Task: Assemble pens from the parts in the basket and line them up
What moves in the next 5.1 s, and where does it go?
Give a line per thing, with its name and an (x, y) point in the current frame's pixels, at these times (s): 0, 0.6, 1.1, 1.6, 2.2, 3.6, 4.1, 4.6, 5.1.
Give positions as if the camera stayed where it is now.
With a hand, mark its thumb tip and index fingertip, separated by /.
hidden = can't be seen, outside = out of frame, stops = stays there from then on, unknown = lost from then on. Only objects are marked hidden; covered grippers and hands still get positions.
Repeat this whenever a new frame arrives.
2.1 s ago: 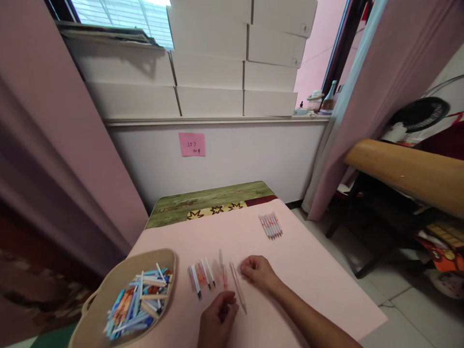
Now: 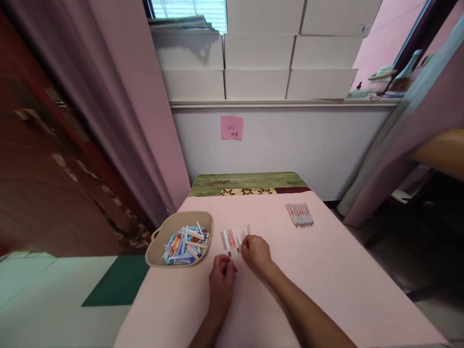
left hand: (233, 261)/(232, 263) (232, 262)/(231, 264) (231, 263)/(230, 266) (233, 249)/(224, 239) (240, 258)/(238, 252) (234, 257)/(233, 258) (232, 255)/(235, 260) (234, 257)/(234, 259) (230, 254)/(230, 254)
right hand: (247, 244)/(245, 247) (238, 239)/(239, 241) (231, 240)/(232, 237) (268, 242)/(266, 246) (259, 249)/(259, 250) (250, 246)/(250, 247) (260, 240)/(259, 244) (250, 241)/(250, 244) (254, 252)/(252, 247)

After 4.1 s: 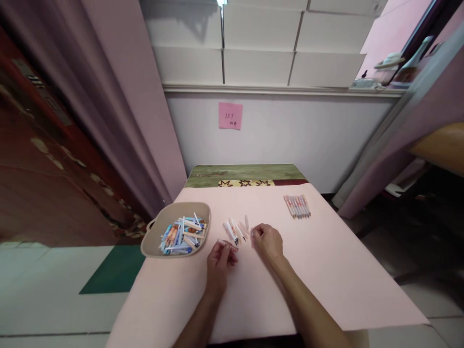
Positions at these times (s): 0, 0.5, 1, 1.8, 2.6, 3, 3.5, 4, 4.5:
pink pen barrel: (226, 244) (225, 246) (224, 244) (225, 248) (245, 257) (248, 263) (237, 259) (232, 248) (222, 241)
white pen refill: hidden hidden hidden hidden (281, 227) (262, 249) (251, 244) (255, 246) (250, 254)
left hand: (230, 245)/(232, 250) (231, 248)/(231, 249) (227, 245)/(227, 245) (234, 248)/(231, 253) (258, 259)/(254, 264) (260, 264)/(257, 264) (256, 256)/(251, 257) (244, 249)/(245, 246) (231, 241)/(229, 241)
right hand: (257, 231)/(256, 235) (247, 232)/(247, 235) (251, 242)/(249, 238) (246, 234)/(245, 234) (274, 237)/(272, 239) (266, 246)/(265, 249) (263, 255)/(260, 246) (264, 258)/(262, 261) (264, 268)/(265, 269)

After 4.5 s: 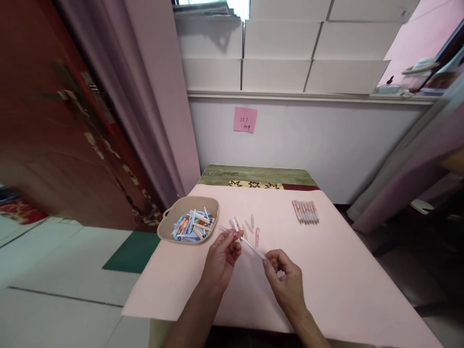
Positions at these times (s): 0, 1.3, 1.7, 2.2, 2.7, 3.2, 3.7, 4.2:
pink pen barrel: (228, 232) (237, 238) (240, 238) (240, 236) (242, 237) (251, 249) (322, 208) (317, 210)
left hand: (235, 232)/(234, 233) (249, 242)/(248, 244) (251, 242)/(249, 244) (252, 242)/(252, 244) (253, 243)/(252, 245) (257, 247)/(252, 244) (230, 245)/(229, 242) (231, 246)/(230, 243)
right hand: (264, 261)/(265, 263) (264, 259)/(266, 259) (266, 257)/(264, 265) (262, 259)/(263, 260) (258, 259)/(262, 266) (259, 261)/(259, 265) (325, 213)/(326, 214) (328, 217)/(325, 216)

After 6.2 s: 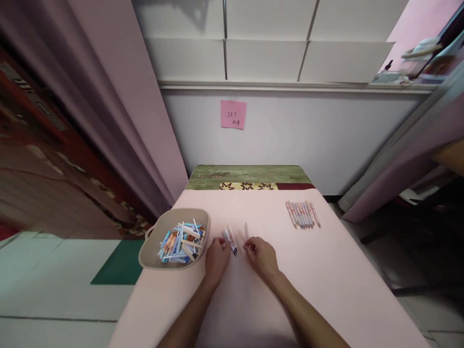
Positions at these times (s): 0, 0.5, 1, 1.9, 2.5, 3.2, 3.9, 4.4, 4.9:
pale lilac pen barrel: (225, 238) (228, 237) (222, 243) (219, 275) (221, 313) (230, 241) (225, 245) stops
white pen refill: hidden hidden (231, 251) (198, 275) (224, 265) (248, 256) (242, 263) (242, 260) (236, 253)
left hand: (229, 242)/(226, 242) (232, 242)/(228, 245) (225, 251)/(224, 262) (213, 287)/(218, 288) (212, 332)/(221, 331) (234, 253)/(236, 245) (230, 251)/(231, 248) (233, 252)/(234, 250) (231, 248)/(232, 246)
right hand: (247, 247)/(246, 249) (244, 249)/(245, 249) (243, 249)/(243, 250) (226, 274)/(225, 270) unknown

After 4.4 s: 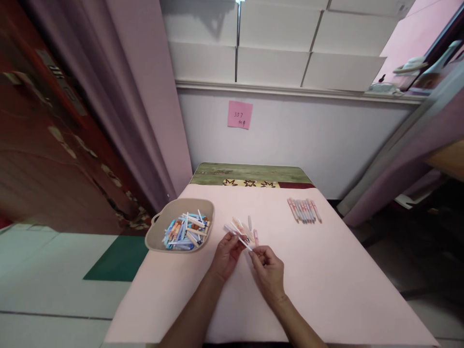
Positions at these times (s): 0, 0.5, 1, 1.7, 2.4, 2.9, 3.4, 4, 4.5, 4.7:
right hand: (252, 253)/(253, 253) (265, 238)/(264, 237) (252, 237)/(252, 238) (261, 264)/(262, 266) (265, 268)/(266, 269) (257, 259)/(258, 259) (254, 253)/(256, 252) (252, 253)/(255, 250) (255, 253)/(252, 260) (255, 253)/(253, 261)

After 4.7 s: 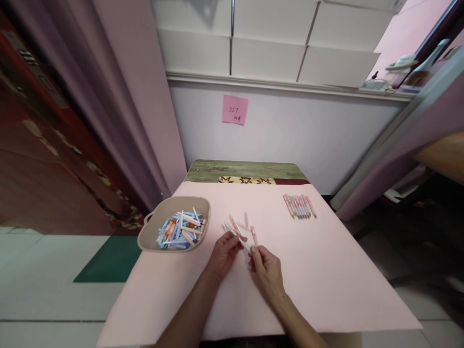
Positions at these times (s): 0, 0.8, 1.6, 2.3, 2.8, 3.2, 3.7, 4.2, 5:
pale lilac pen barrel: (231, 230) (234, 230) (243, 230) (287, 203) (287, 207) stops
peach pen barrel: (233, 222) (233, 222) (233, 222) (233, 222) (233, 222) (233, 222) (232, 248) (223, 244) (219, 242)
left hand: (238, 238)/(240, 236) (240, 239)/(242, 238) (244, 239)/(245, 238) (248, 239)/(249, 243) (227, 243)/(226, 245) (225, 245)/(224, 248) (233, 248)/(233, 245) (231, 249)/(229, 245) (224, 246)/(227, 242)
right hand: (252, 250)/(250, 258) (253, 249)/(249, 260) (258, 251)/(258, 253) (289, 211)/(290, 212) (248, 234)/(247, 237) (239, 227)/(241, 228) (243, 253)/(243, 256) (246, 228)/(246, 229) (233, 239)/(235, 239)

